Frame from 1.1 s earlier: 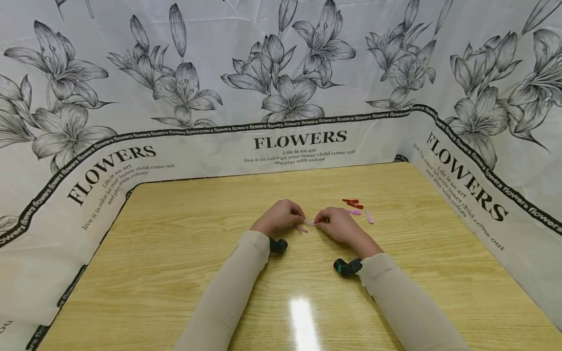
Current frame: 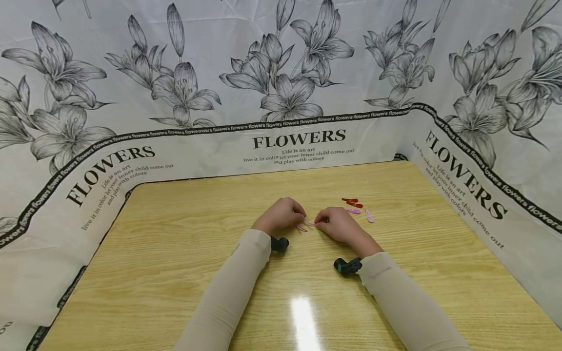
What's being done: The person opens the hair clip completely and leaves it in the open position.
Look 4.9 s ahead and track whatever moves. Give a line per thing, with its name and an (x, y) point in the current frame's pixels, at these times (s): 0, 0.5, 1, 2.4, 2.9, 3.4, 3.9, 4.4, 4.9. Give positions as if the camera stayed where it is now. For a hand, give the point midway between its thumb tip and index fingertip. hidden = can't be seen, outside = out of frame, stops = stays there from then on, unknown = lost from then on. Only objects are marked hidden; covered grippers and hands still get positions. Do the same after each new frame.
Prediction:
pink snap hair clip: (355, 212) (355, 212) (355, 212) (355, 212) (351, 209) (351, 207) (350, 206) (348, 205) (344, 202)
left hand: (313, 217) (322, 213) (331, 212) (348, 208) (351, 210) (353, 210) (352, 209) (349, 206) (346, 204)
right hand: (323, 224) (333, 220) (343, 213) (362, 208) (363, 210) (364, 210) (362, 210) (361, 206) (358, 203)

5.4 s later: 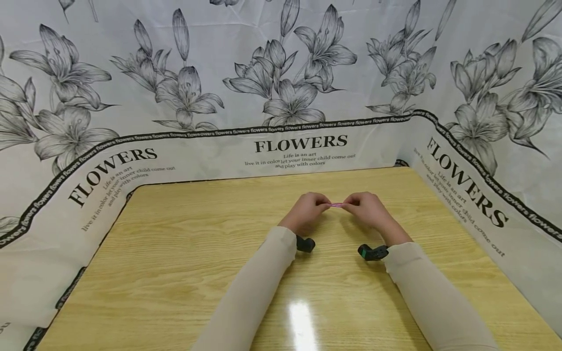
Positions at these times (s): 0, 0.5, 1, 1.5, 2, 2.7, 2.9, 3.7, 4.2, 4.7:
pink snap hair clip: (336, 205) (324, 206) (311, 208) (302, 212) (295, 216) (292, 218) stops
left hand: (339, 205) (327, 206) (315, 208) (306, 212) (300, 215) stops
right hand: (351, 206) (338, 206) (324, 208) (313, 211) (308, 216) stops

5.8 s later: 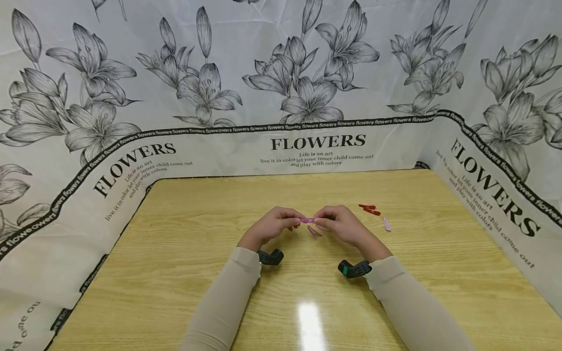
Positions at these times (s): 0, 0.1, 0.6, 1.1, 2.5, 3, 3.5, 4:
pink snap hair clip: (307, 220) (308, 221) (307, 221) (305, 226) (303, 237) stops
left hand: (312, 219) (312, 219) (312, 219) (309, 224) (308, 233) (307, 233) (310, 229) (324, 223)
right hand: (321, 220) (321, 220) (321, 220) (319, 226) (318, 238) (317, 237) (320, 231) (333, 225)

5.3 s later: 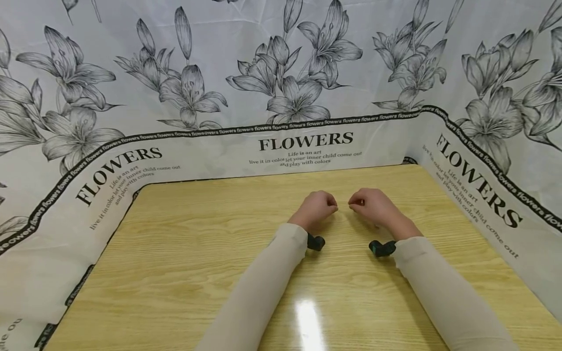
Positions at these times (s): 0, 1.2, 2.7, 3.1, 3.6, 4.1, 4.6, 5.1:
red snap hair clip: (362, 209) (362, 209) (362, 209) (360, 208) (357, 205) (350, 202) (340, 198) (327, 201)
left hand: (344, 209) (354, 207) (361, 209) (357, 209) (356, 206) (350, 201) (341, 196) (330, 200)
right hand: (357, 205) (373, 208) (377, 213) (375, 212) (371, 208) (365, 204) (355, 197) (342, 201)

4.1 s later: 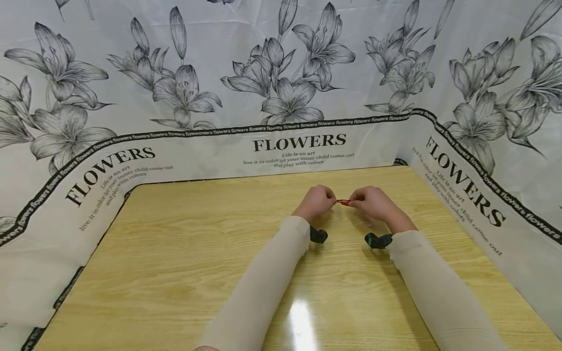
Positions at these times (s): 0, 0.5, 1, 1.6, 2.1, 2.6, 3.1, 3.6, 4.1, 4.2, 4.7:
red snap hair clip: (343, 202) (333, 197) (321, 201) (309, 206) (301, 211) (297, 212) stops
left hand: (343, 201) (334, 196) (323, 200) (311, 206) (304, 211) (300, 212) stops
right hand: (357, 204) (348, 198) (335, 201) (322, 206) (314, 211) stops

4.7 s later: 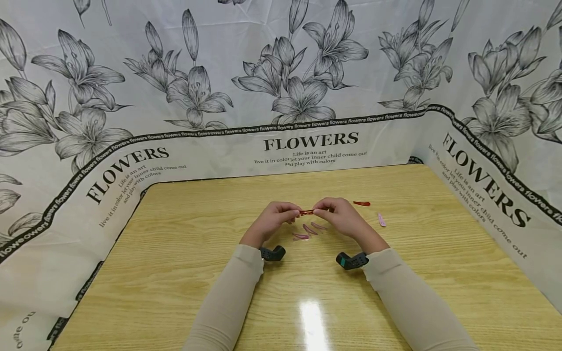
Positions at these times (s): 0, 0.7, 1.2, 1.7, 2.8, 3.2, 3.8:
red snap hair clip: (306, 212) (302, 211) (297, 214) (296, 218) (295, 223) stops
left hand: (309, 212) (305, 211) (300, 215) (299, 220) stops
right hand: (321, 212) (316, 208) (310, 210) (308, 213) stops

